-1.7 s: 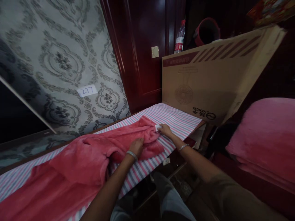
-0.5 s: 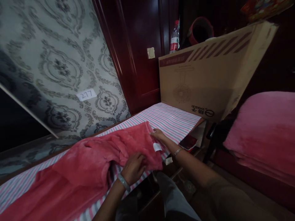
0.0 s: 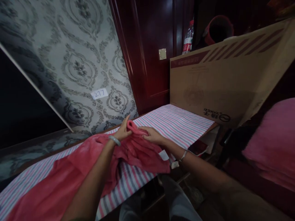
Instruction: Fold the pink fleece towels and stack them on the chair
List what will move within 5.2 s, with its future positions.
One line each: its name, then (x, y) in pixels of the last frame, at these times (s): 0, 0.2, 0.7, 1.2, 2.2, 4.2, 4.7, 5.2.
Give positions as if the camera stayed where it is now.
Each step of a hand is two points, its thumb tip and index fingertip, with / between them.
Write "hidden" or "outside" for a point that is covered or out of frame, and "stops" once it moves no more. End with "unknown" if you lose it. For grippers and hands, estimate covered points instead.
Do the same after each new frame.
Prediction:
pink fleece towel: (101, 161) (112, 159) (114, 142) (115, 140) (119, 142) (120, 155) (121, 144) (121, 153)
left hand: (134, 131)/(134, 120) (135, 120)/(133, 118) (127, 77)/(127, 78) (165, 115)/(165, 113) (174, 139)/(179, 137) (132, 175)/(136, 170) (121, 152)/(125, 151) (137, 174)/(138, 171)
right hand: (144, 135)/(136, 127) (145, 129)/(140, 121) (154, 128)/(152, 125) (175, 131)/(177, 133) (177, 134)/(177, 136) unknown

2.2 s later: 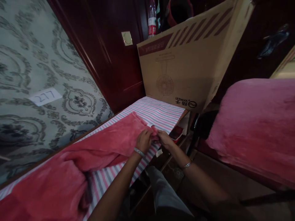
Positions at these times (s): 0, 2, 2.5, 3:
pink fleece towel: (81, 163) (84, 178) (83, 165) (87, 175)
left hand: (150, 138)/(154, 135) (104, 198)/(108, 190) (84, 176)/(91, 172) (112, 192)/(113, 187)

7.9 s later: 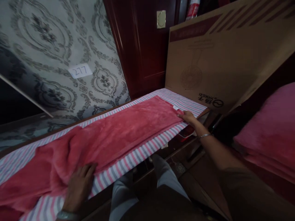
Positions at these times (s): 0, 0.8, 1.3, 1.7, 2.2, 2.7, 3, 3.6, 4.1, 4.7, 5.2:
pink fleece towel: (97, 144) (98, 142) (99, 143) (103, 143) (102, 144) (101, 142) (102, 143) (108, 139) (115, 128) (117, 127) (119, 126)
left hand: (90, 174)/(96, 166) (105, 166)/(105, 161) (148, 141)/(150, 136) (142, 141)/(145, 140) (134, 146)/(139, 140) (106, 162)/(111, 156) (104, 168)/(108, 160) (127, 121)/(127, 116) (128, 120)/(127, 116) (136, 124)/(135, 119) (131, 123)/(133, 127)

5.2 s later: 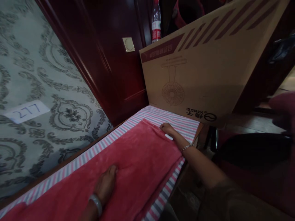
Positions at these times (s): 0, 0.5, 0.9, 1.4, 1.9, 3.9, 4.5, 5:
pink fleece towel: (94, 184) (98, 181) (113, 173) (130, 168) (133, 169) (134, 163) (111, 169) (96, 190)
left hand: (114, 171)/(117, 175) (117, 166)/(119, 168) (137, 128)/(136, 127) (139, 117)/(140, 117) (143, 119)/(141, 120) (143, 119)/(140, 117) (169, 147)/(169, 147) (154, 159)/(154, 147)
right hand: (159, 129)/(159, 132) (158, 126)/(159, 132) (158, 131)/(161, 134) (162, 131)/(163, 132) (170, 138)/(169, 132) (180, 125)/(183, 127) (181, 125)/(181, 125) (182, 127)/(180, 126)

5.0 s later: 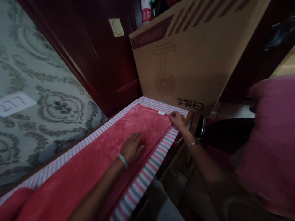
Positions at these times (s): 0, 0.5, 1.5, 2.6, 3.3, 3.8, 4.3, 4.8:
pink fleece towel: (90, 175) (66, 209) outside outside outside outside outside outside
left hand: (144, 147)/(144, 136) (139, 172)/(139, 156) outside/(106, 215) (64, 179)/(70, 172) (78, 161)/(76, 160) (85, 170)/(85, 162) outside/(108, 197) (86, 183)/(84, 168)

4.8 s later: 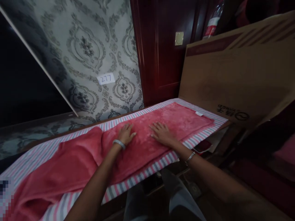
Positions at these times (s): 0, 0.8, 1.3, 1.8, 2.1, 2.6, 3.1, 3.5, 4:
pink fleece towel: (127, 150) (131, 133) (130, 132) (129, 131) (128, 130) (117, 146) (120, 143) (120, 144) (117, 145)
left hand: (135, 135)/(133, 127) (133, 135)/(131, 127) (133, 135)/(131, 128) (130, 127)/(133, 126) (130, 127)/(137, 126) (133, 128)/(135, 127) (146, 115)/(141, 111) (139, 119)/(132, 114) (138, 122)/(134, 116)
right hand: (151, 137)/(149, 130) (199, 112)/(202, 109) unknown

